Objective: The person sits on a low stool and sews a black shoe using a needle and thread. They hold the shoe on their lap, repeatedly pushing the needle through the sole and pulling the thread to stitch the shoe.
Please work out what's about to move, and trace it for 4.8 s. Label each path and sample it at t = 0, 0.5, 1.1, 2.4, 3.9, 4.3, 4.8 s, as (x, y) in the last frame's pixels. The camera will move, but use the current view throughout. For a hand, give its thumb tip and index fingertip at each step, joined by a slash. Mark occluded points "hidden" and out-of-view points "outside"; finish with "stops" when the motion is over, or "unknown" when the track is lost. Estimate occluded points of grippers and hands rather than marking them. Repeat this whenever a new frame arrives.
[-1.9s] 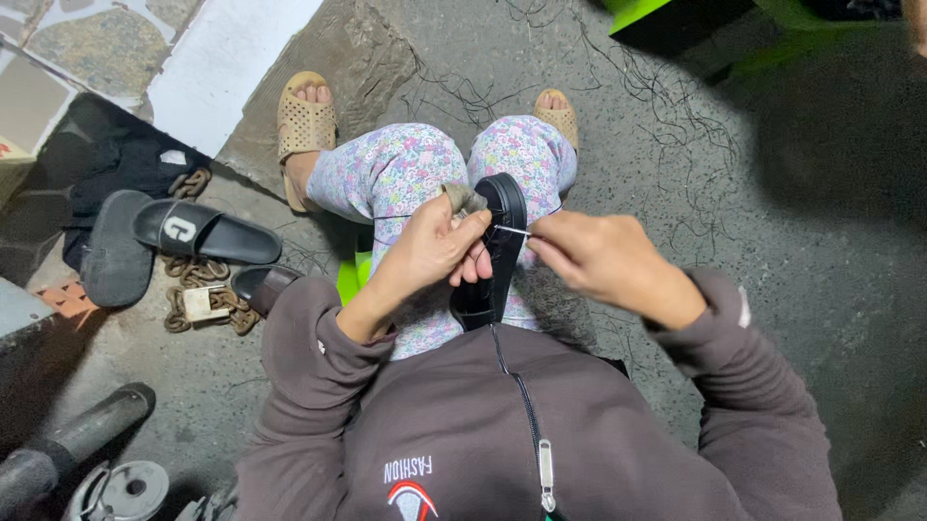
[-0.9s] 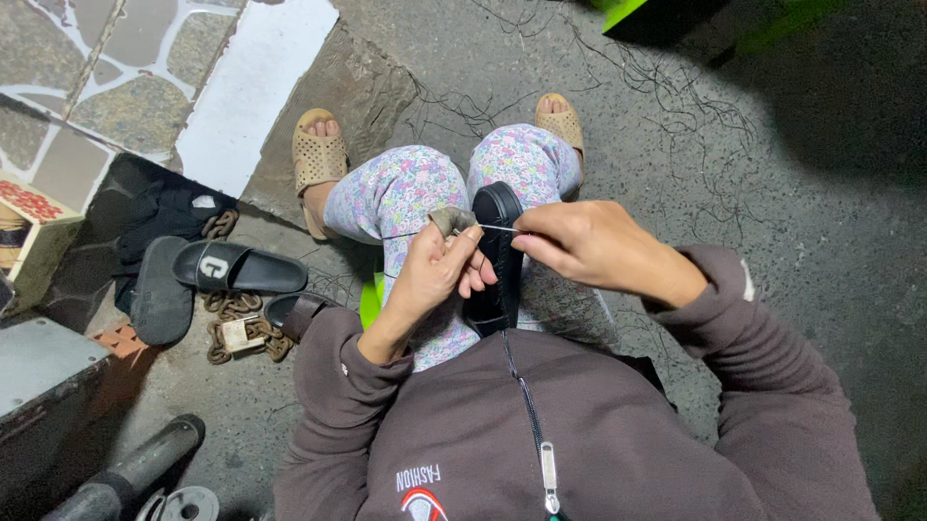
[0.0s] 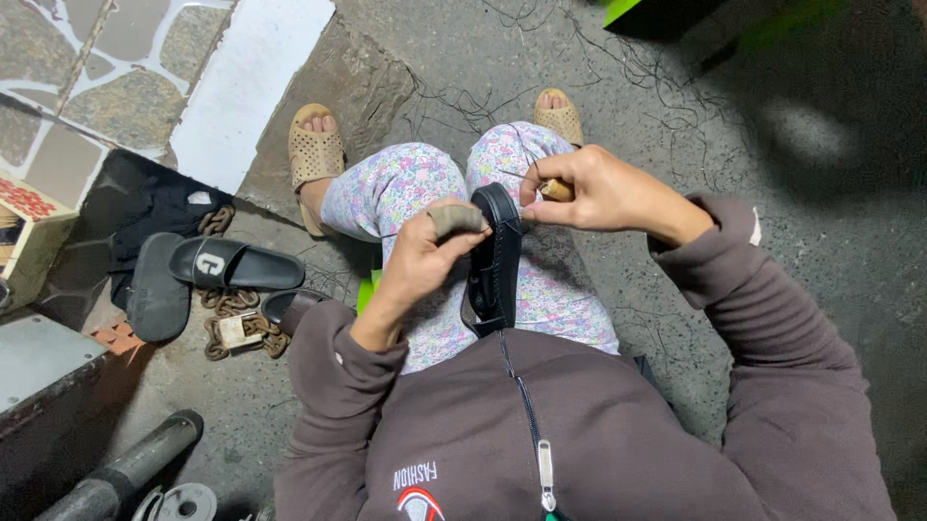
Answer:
black shoe: (492, 258) (490, 255) (490, 255) (469, 270) stops
wooden-handled stitching awl: (555, 190) (549, 180) (537, 179) (561, 268) (550, 314) (571, 295) (527, 279)
black thread: (507, 220) (518, 148) (499, 161) (352, 331) (469, 281) (394, 285) (444, 283)
left hand: (483, 236)/(487, 228) (454, 108)/(449, 109) (468, 60)/(467, 70) (509, 316)/(501, 308) (434, 262)/(439, 264) (224, 206)/(223, 202) (435, 243)/(427, 228)
right hand: (530, 216)/(530, 204) (512, 218)/(516, 216) (508, 208)/(518, 208) (533, 278)/(531, 236) (519, 326)/(502, 299) (559, 309)/(536, 269) (534, 284)/(500, 264)

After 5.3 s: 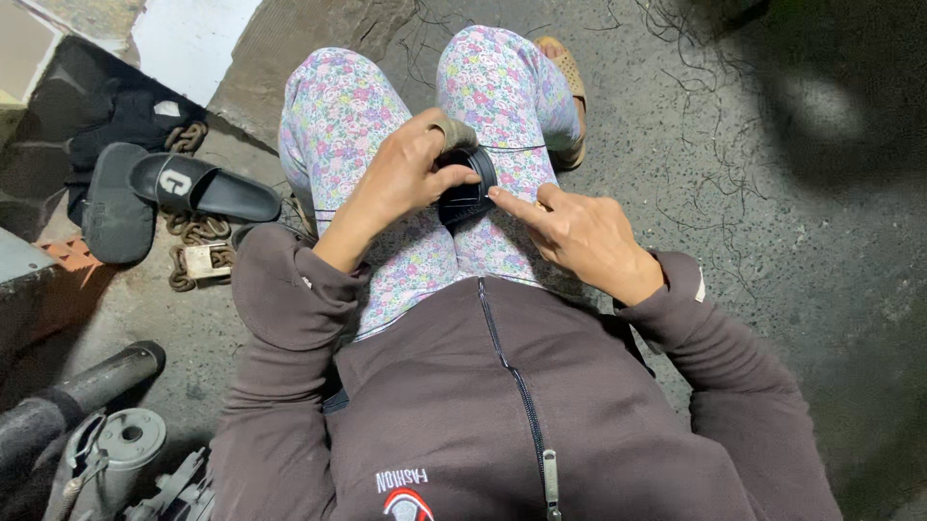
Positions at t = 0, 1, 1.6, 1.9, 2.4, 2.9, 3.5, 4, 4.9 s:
black shoe: (466, 188) (464, 185) (462, 180) (460, 170) (463, 177) stops
wooden-handled stitching awl: (519, 211) (517, 204) (517, 201) (518, 201) (519, 202) (546, 199) (555, 219) (510, 221) (548, 203)
black thread: (456, 204) (456, 204) (346, 218) (336, 230) (353, 225) (511, 198) (505, 211) (480, 211) (505, 195)
left hand: (474, 176)/(436, 170) (482, 172)/(433, 146) (450, 219)/(436, 220) (468, 221)/(475, 218) (465, 204)/(449, 204) (472, 199)/(469, 175) (458, 227)/(449, 232) (470, 216)/(471, 217) (451, 210)/(452, 213)
right hand: (532, 217)/(492, 194) (525, 202)/(485, 192) (527, 208)/(491, 195) (524, 206)/(490, 195) (526, 206)/(490, 191) (584, 221)/(534, 195) (519, 223)/(524, 204) (513, 235)/(506, 217) (524, 196)/(523, 177)

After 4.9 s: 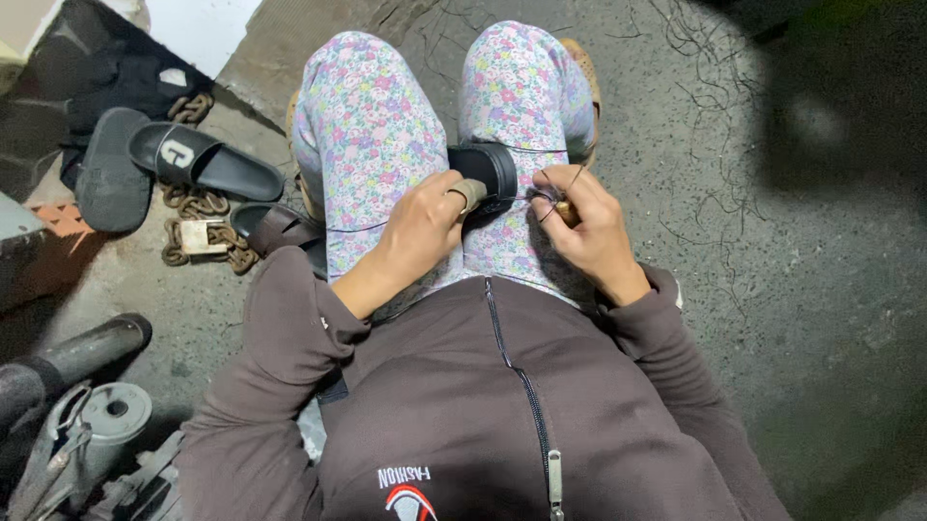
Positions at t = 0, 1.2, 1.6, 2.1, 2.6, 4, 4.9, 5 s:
wooden-handled stitching awl: (563, 208) (551, 198) (552, 200) (580, 233) (538, 209) (524, 202) stops
black thread: (519, 197) (501, 172) (503, 170) (390, 183) (433, 193) (465, 198) (358, 211) (357, 212)
left hand: (464, 207)/(465, 210) (513, 13)/(512, 18) (503, 51)/(498, 66) (176, 28)/(185, 45) (443, 139)/(437, 106) (495, 179)/(458, 164) (481, 208)/(480, 191) (479, 215)/(478, 189)
right hand: (539, 200)/(540, 180) (510, 212)/(510, 212) (513, 218)/(517, 219) (564, 236)/(557, 187) (549, 220)/(513, 194) (537, 211)/(501, 198) stops

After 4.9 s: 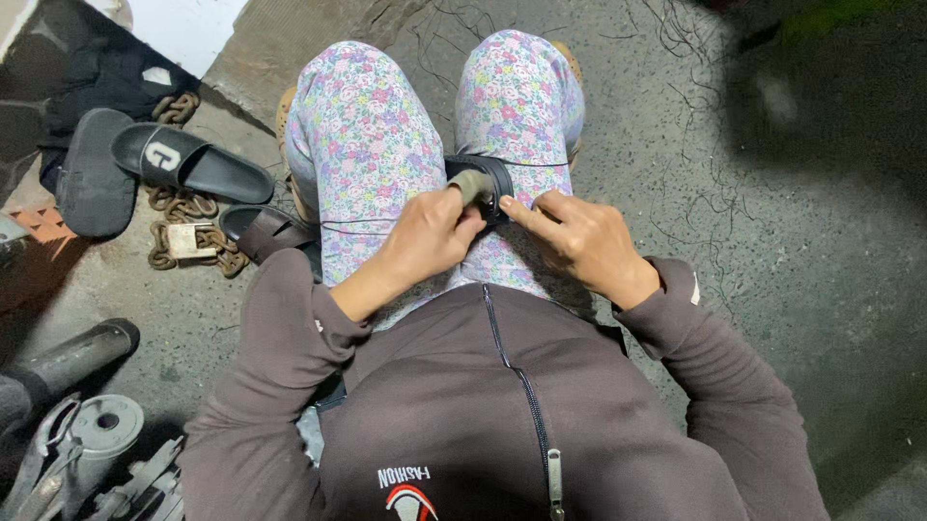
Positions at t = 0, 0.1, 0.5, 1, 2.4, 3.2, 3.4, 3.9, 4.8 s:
wooden-handled stitching awl: (530, 211) (530, 213) (537, 218) (575, 239) (611, 239) (536, 215) (538, 212) (555, 207) (565, 204)
black thread: (359, 221) (358, 223) (517, 215) (527, 218) (529, 223) (501, 215) (502, 209) (507, 205) (518, 209)
left hand: (483, 218)/(483, 201) (481, 225)/(481, 199) (494, 214)/(496, 186) (468, 229)/(463, 235) (471, 207)/(472, 206) (486, 215)/(454, 230) (471, 222)/(447, 238) (457, 176)/(481, 177) (507, 167)/(511, 191)
right hand: (542, 221)/(507, 205) (542, 225)/(507, 206) (587, 245)/(534, 209) (538, 254)/(542, 220) (637, 216)/(639, 250) (521, 223)/(521, 200) (517, 222)/(520, 204) (518, 218)/(521, 213) (527, 220)/(532, 224)

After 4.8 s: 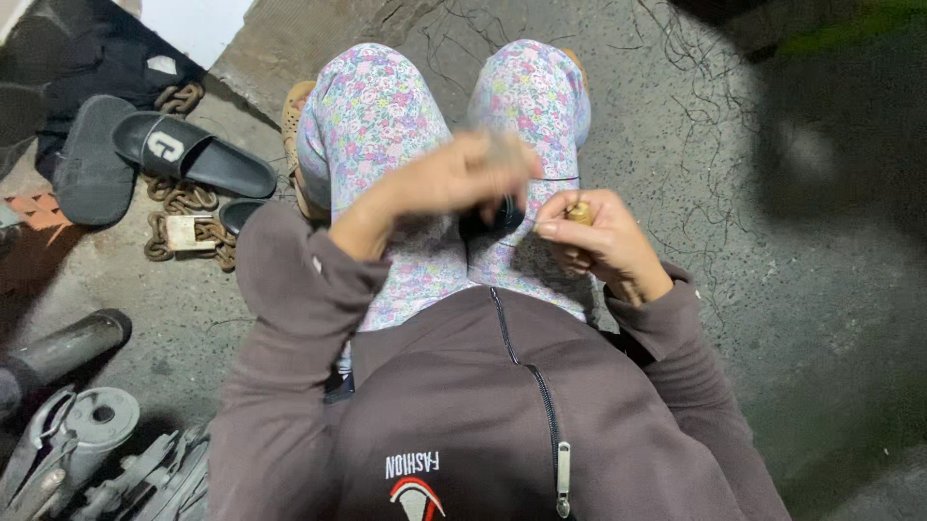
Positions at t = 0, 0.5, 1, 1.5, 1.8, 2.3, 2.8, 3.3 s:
black shoe: (492, 217) (492, 217) (492, 217) (494, 202) (493, 206) (488, 208) (505, 261) (503, 232)
wooden-handled stitching awl: (577, 211) (621, 254) (545, 224) (548, 218) (544, 216) (534, 215) (542, 269) (543, 256)
black thread: (530, 214) (470, 193) (400, 203) (479, 213) (479, 213) (479, 213) (479, 213) (366, 248)
left hand: (524, 174)/(525, 197) (335, 122)/(365, 150) (126, 128)/(66, 118) (497, 176)/(480, 168) (503, 179)/(482, 176) (498, 179)/(496, 183) (514, 235)/(509, 234) (484, 278)/(477, 278)
right hand: (538, 225)/(542, 230) (617, 251)/(589, 209) (556, 239)/(529, 206) (564, 227)/(528, 203) (567, 230)/(528, 202) (553, 224)/(522, 215) (552, 285)/(528, 267) (558, 267)/(530, 253)

